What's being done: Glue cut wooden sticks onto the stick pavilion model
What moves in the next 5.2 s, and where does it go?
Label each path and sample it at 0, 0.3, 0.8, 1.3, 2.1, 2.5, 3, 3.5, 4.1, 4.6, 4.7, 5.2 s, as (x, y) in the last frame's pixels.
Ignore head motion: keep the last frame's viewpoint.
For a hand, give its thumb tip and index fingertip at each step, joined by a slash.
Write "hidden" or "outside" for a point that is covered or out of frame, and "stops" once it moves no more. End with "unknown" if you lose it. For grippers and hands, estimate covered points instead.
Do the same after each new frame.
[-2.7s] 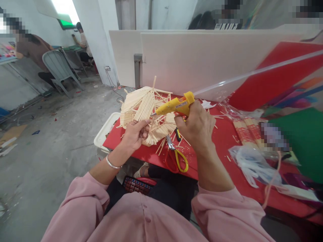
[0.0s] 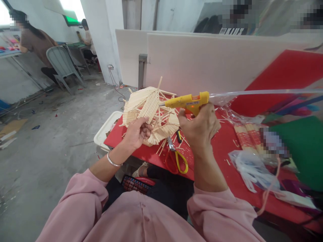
yellow hot glue gun: (191, 101) (191, 102) (195, 103) (222, 135) (217, 161) stops
left hand: (149, 118)/(148, 124) (149, 117)/(148, 124) (147, 119)/(148, 127) (147, 147)/(148, 151) (180, 158)/(173, 166) (176, 159)/(169, 165) (171, 158)/(166, 163) (172, 158)/(166, 164) (171, 159)/(166, 162) (175, 155)/(170, 156) (176, 155)/(171, 157) (171, 146)/(170, 151)
right hand: (182, 110)/(196, 104) (182, 110)/(197, 104) (183, 112)/(198, 106) (217, 142)/(227, 140) (186, 145)/(184, 143) (181, 137)/(182, 132) (176, 129)/(174, 128) (173, 131)/(172, 131) (173, 130)/(171, 129) (173, 130)/(173, 129) (171, 132)/(171, 131) (198, 123)/(194, 125)

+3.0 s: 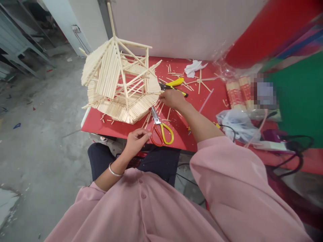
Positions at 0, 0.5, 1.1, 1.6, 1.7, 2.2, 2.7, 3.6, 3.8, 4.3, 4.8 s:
short cut wooden stick: hidden hidden hidden hidden hidden (173, 92) (130, 103) (121, 86) (121, 86) (120, 87) (119, 90)
left hand: (153, 132)/(150, 139) (154, 133)/(150, 139) (152, 134)/(149, 138) (157, 129)/(153, 131) (157, 130)/(154, 131) (145, 122)/(147, 128) (131, 108)/(128, 114) (125, 92)/(123, 98) (123, 92)/(122, 98) (118, 89)/(121, 96) (122, 97)/(121, 102)
right hand: (160, 99)/(159, 99) (158, 102)/(157, 102) (159, 102)/(158, 100) (159, 101)/(159, 100) (157, 103)/(157, 102) (180, 86)/(175, 90) (134, 97)/(132, 101) (140, 93)/(118, 88) (139, 93)/(114, 86) (139, 94)/(110, 86) (141, 99)/(114, 92)

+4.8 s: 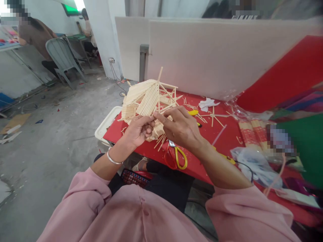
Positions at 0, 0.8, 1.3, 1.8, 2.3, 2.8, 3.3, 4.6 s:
left hand: (154, 117)/(152, 121) (159, 150)/(159, 155) (159, 151)/(156, 154) (154, 143)/(152, 143) (165, 150)/(159, 149) (170, 156)/(166, 147) (162, 150)/(162, 146) (166, 146)/(170, 145)
right hand: (167, 121)/(151, 113) (169, 140)/(167, 141) (175, 135)/(173, 136) (173, 144)/(170, 142) (179, 135)/(176, 134) (173, 135)/(172, 135) (189, 125)/(187, 126) (178, 132)/(174, 131)

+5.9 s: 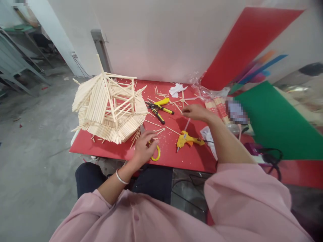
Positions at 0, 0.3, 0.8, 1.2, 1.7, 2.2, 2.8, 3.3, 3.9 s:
short cut wooden stick: (179, 110) (161, 132) (151, 131) (151, 131) (147, 132) hidden hidden hidden hidden
small wooden stick piece: hidden hidden hidden (155, 88) (154, 134) (136, 147) (115, 119) (112, 112) (112, 115)
left hand: (157, 140)/(158, 136) (156, 132)/(154, 132) (145, 133)/(147, 133) (145, 133)/(147, 133) (142, 136)/(143, 132) (137, 154)/(137, 155) (114, 118)/(110, 123) (112, 115)/(108, 121) (111, 119)/(109, 126)
right hand: (179, 114)/(180, 116) (167, 132)/(165, 134) (155, 92)/(159, 90) (151, 91)/(153, 88) (152, 139)/(158, 139) (133, 150)/(137, 146) (125, 127)/(114, 113) (123, 122)/(115, 109) (126, 123)/(117, 112)

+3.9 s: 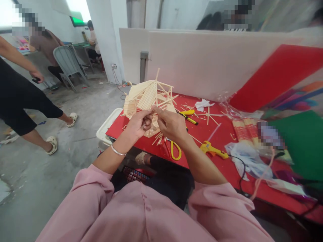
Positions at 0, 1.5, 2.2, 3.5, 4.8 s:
small wooden stick piece: hidden hidden (176, 134) (153, 107) hidden
left hand: (153, 111)/(150, 115) (163, 142)/(160, 146) (149, 145)/(145, 148) (150, 111)/(150, 113) (160, 146)/(155, 148)
right hand: (162, 117)/(155, 108) (172, 132)/(178, 136) (175, 136)/(179, 138) (160, 108)/(153, 102) (191, 138)/(188, 138)

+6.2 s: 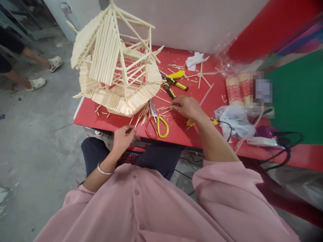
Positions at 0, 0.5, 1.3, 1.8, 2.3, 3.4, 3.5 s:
thin cut wooden stick: hidden hidden hidden hidden (152, 108) (150, 113) (156, 123)
thin cut wooden stick: hidden hidden hidden (154, 112) (169, 109) (165, 77) (171, 97)
left hand: (136, 128)/(136, 129) (136, 123)/(135, 123) (134, 126)/(133, 124) (151, 121)/(147, 112) (157, 115)/(154, 107) (144, 126)/(144, 130) (151, 133)/(147, 137)
right hand: (169, 106)/(169, 107) (165, 107)/(166, 108) (171, 103)/(169, 101) (158, 115)/(155, 114) (177, 108)/(172, 107) (172, 85)/(169, 84) (177, 99)/(174, 98)

